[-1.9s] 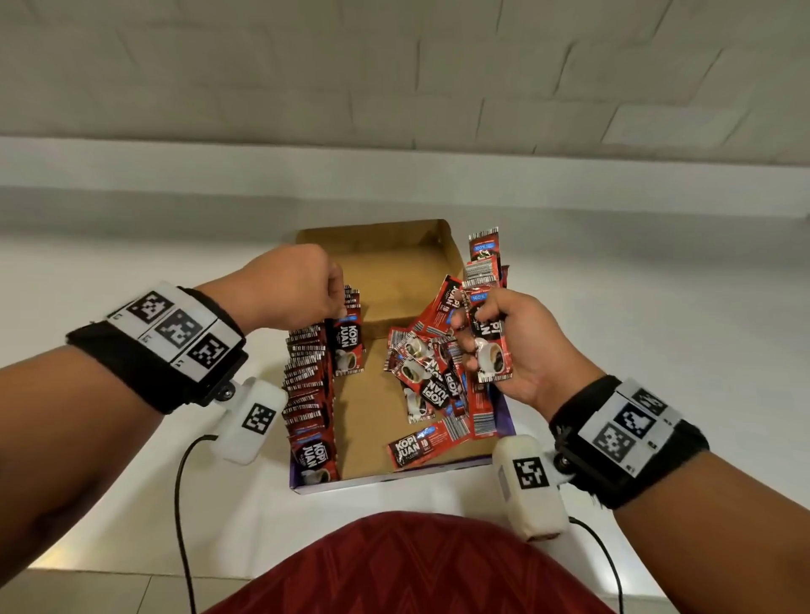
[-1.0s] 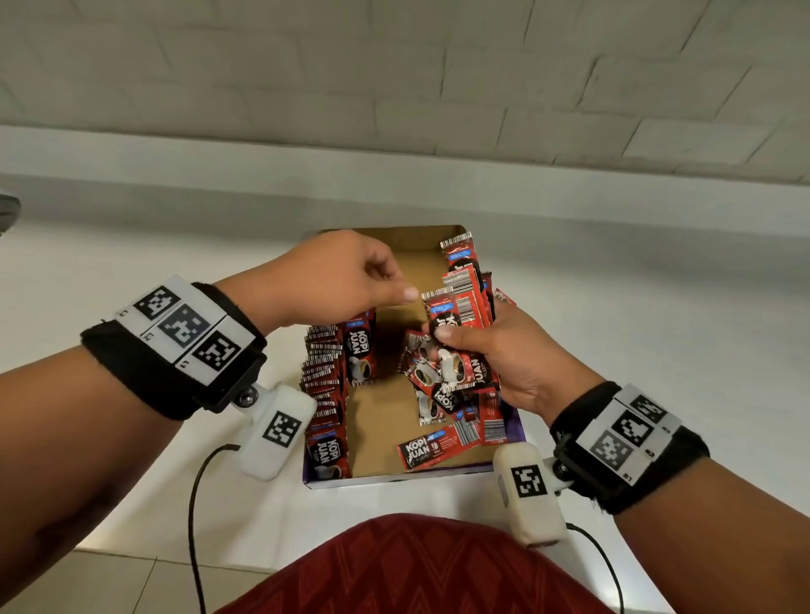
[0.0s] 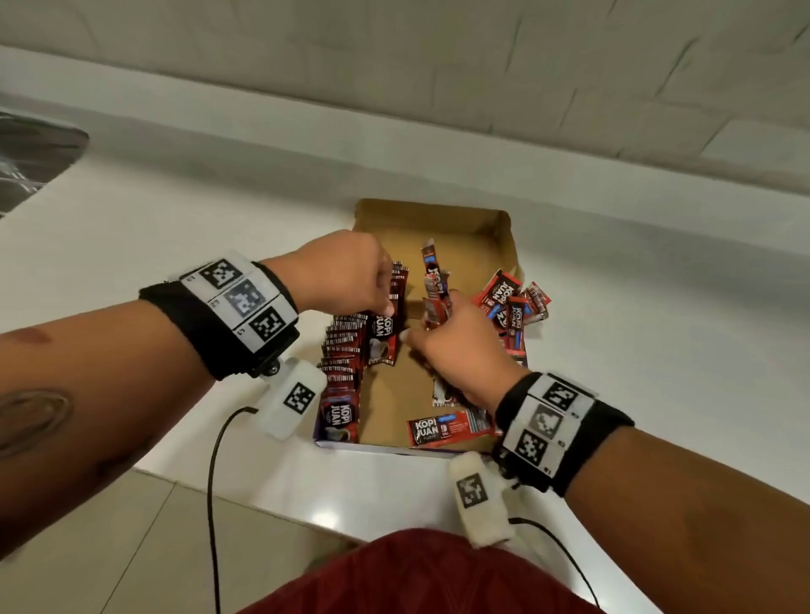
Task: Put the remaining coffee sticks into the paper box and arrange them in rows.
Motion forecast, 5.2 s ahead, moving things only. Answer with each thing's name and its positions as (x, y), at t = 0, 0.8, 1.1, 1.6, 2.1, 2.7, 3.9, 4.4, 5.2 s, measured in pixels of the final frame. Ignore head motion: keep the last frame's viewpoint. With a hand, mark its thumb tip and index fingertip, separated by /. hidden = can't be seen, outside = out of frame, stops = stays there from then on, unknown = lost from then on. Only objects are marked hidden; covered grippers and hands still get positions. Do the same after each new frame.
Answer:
bunch of red coffee sticks: (435, 289) (414, 299) (417, 298) (446, 275) (510, 274) (569, 265) (553, 232) (512, 263) (530, 276)
red Kopi Juan coffee stick: hidden hidden hidden hidden (501, 332) (503, 290) (473, 273) (472, 262) (389, 332)
left hand: (396, 309)/(380, 299) (378, 283)/(373, 280) (379, 283)/(374, 278) (404, 269)/(408, 260) (487, 303)/(482, 273) (470, 277)/(473, 265) (487, 267)/(513, 225) (453, 234)/(441, 225) (394, 299)/(390, 308)
right hand: (400, 332)/(420, 315) (372, 341)/(390, 311) (376, 342)/(394, 311) (438, 328)/(434, 304) (474, 311)/(472, 284) (520, 305)/(523, 303) (489, 268)/(513, 245) (458, 294)/(476, 261) (506, 300)/(510, 293)

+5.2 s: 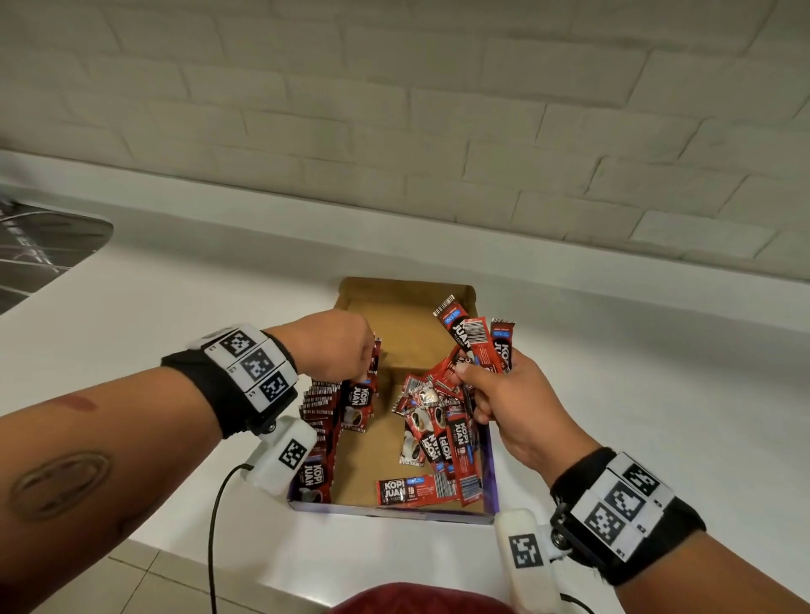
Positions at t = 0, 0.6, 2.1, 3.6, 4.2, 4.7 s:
bunch of red coffee sticks: (478, 344) (477, 343) (464, 365) (422, 330) (427, 345) (404, 380)
red Kopi Juan coffee stick: hidden hidden (420, 333) (382, 385) (387, 349) (366, 393)
left hand: (366, 366)/(362, 374) (351, 356)/(340, 362) (408, 309)/(400, 313) (382, 350)/(389, 336) (375, 326)/(374, 319) (362, 368)/(362, 358)
right hand: (459, 365)/(463, 359) (458, 365)/(462, 357) (451, 370)/(430, 362) (386, 354)/(392, 358) (396, 352)/(395, 354) (366, 423)/(385, 403)

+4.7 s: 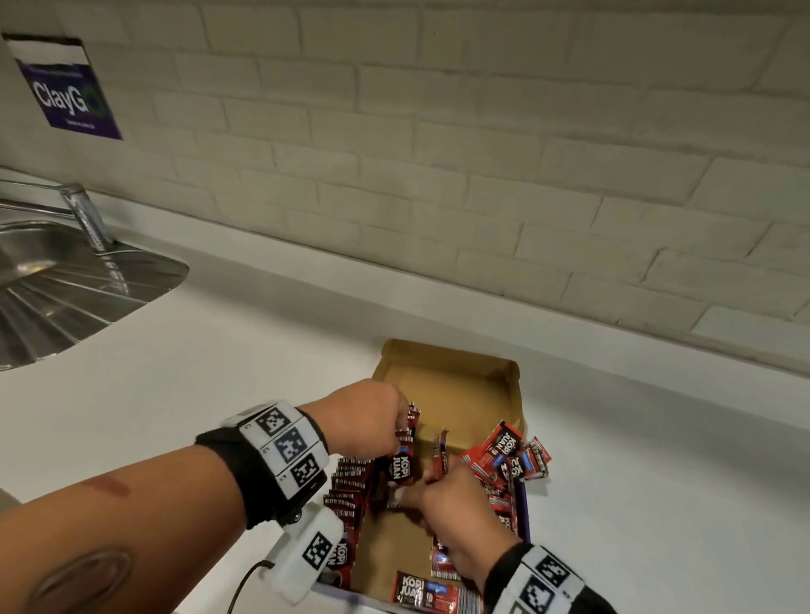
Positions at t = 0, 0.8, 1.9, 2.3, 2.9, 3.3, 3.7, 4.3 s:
bunch of red coffee sticks: (440, 460) (412, 468) (404, 471) stops
left hand: (400, 442)/(400, 430) (385, 417)/(403, 398) (389, 438)/(406, 392) (393, 441)/(397, 402) (385, 422)/(399, 394) (384, 414)/(393, 418) (388, 412)/(390, 420) (379, 392)/(387, 405)
right hand: (397, 502)/(418, 481) (380, 491)/(395, 454) (380, 484)/(394, 430) (385, 476)/(397, 444) (383, 486)/(389, 460) (382, 484)/(390, 457) (383, 483)/(401, 434) (384, 485)/(404, 424)

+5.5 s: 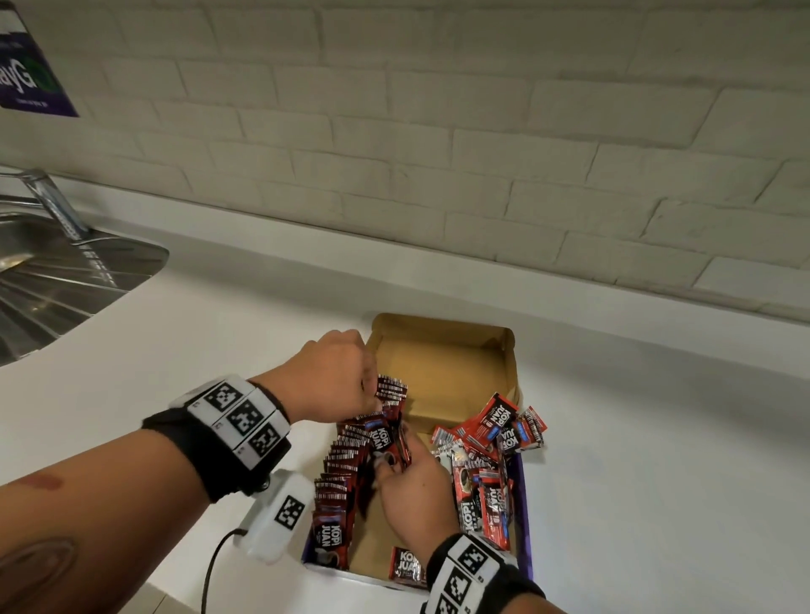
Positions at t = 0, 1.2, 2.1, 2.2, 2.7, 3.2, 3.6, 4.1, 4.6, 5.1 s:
left hand: (383, 404)/(371, 396) (361, 386)/(364, 387) (349, 394)/(350, 396) (349, 394)/(350, 395) (346, 399)/(346, 401) (344, 404)/(342, 407) (348, 400)/(350, 402) (360, 387)/(366, 397) (382, 385)/(383, 394) (371, 364)/(378, 372)
right hand: (382, 457)/(386, 419) (385, 453)/(394, 438) (379, 451)/(388, 436) (378, 451)/(389, 437) (386, 453)/(402, 438) (385, 451)/(399, 442) (385, 454)/(394, 448) stops

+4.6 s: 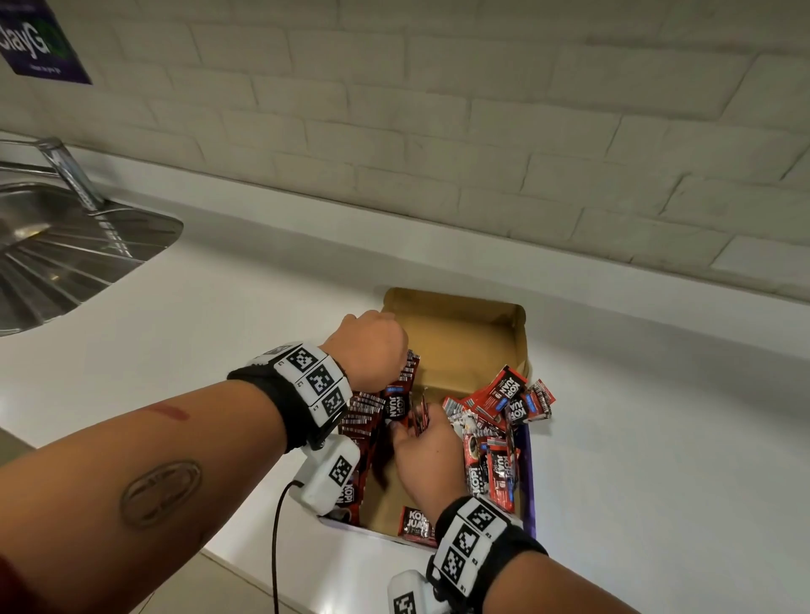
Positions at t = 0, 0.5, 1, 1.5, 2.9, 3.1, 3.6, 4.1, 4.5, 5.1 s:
bunch of red coffee sticks: (419, 417) (421, 417) (413, 420) (415, 416) (452, 413) (481, 409) (547, 386) (563, 366) hidden hidden
red Kopi Juan coffee stick: hidden hidden hidden hidden (452, 412) (468, 414) (496, 376) (514, 367) (480, 368) (395, 420)
left hand: (394, 354)/(395, 363) (384, 333)/(391, 341) (359, 341)/(360, 348) (378, 354)/(385, 357) (406, 377)/(410, 371) (445, 376)/(447, 354) (477, 379)/(458, 374) (512, 371)/(493, 347) (477, 340)/(465, 340) (399, 391)/(398, 399)
right hand: (395, 421)/(406, 416) (396, 429)/(407, 419) (390, 441)/(407, 415) (387, 423)/(410, 410) (442, 410)/(421, 409) (453, 406)/(429, 411) (520, 350)/(497, 379) (516, 364)/(511, 374) (483, 405)/(482, 402) (538, 425)/(514, 395)

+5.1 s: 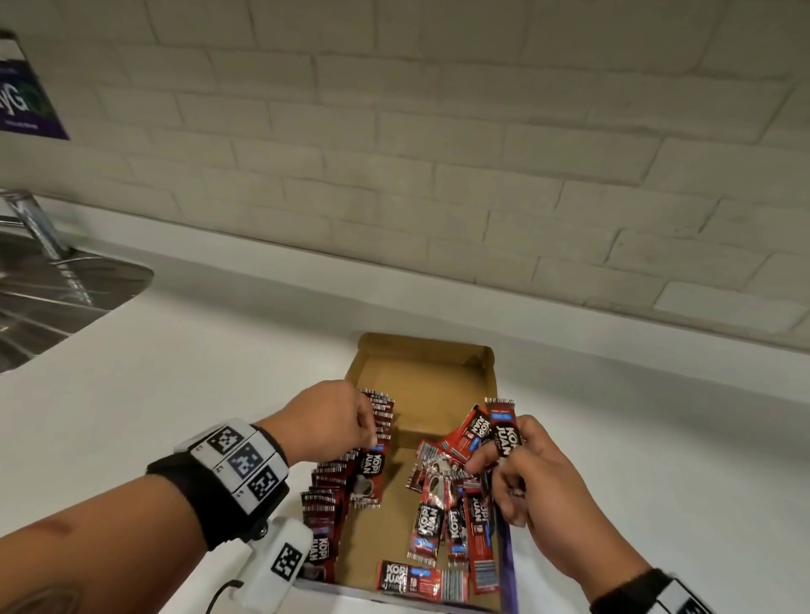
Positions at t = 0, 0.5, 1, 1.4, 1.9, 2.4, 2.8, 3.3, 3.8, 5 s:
red Kopi Juan coffee stick: (371, 466) (367, 471) (370, 540) (370, 540) (370, 540) (369, 498) (361, 512) stops
red Kopi Juan coffee stick: (506, 441) (484, 438) (457, 432) (443, 417) (349, 460) (355, 487) (387, 480) (364, 394) (367, 430) (394, 432)
left hand: (374, 437)/(374, 444) (365, 427)/(362, 438) (444, 424)/(435, 411) (427, 406)/(412, 401) (340, 436)/(331, 434) (353, 468)/(347, 453) (381, 462)/(360, 459) (355, 385)/(355, 376) (358, 412)/(363, 407) (387, 413)/(399, 401)
right hand: (509, 464)/(485, 435) (483, 452)/(476, 444) (455, 450)/(448, 443) (453, 442)/(446, 438) (375, 512)/(383, 519) (394, 493)/(394, 505) (413, 453)/(399, 454) (415, 471)/(391, 447) (438, 475)/(424, 475) (379, 442)/(397, 446)

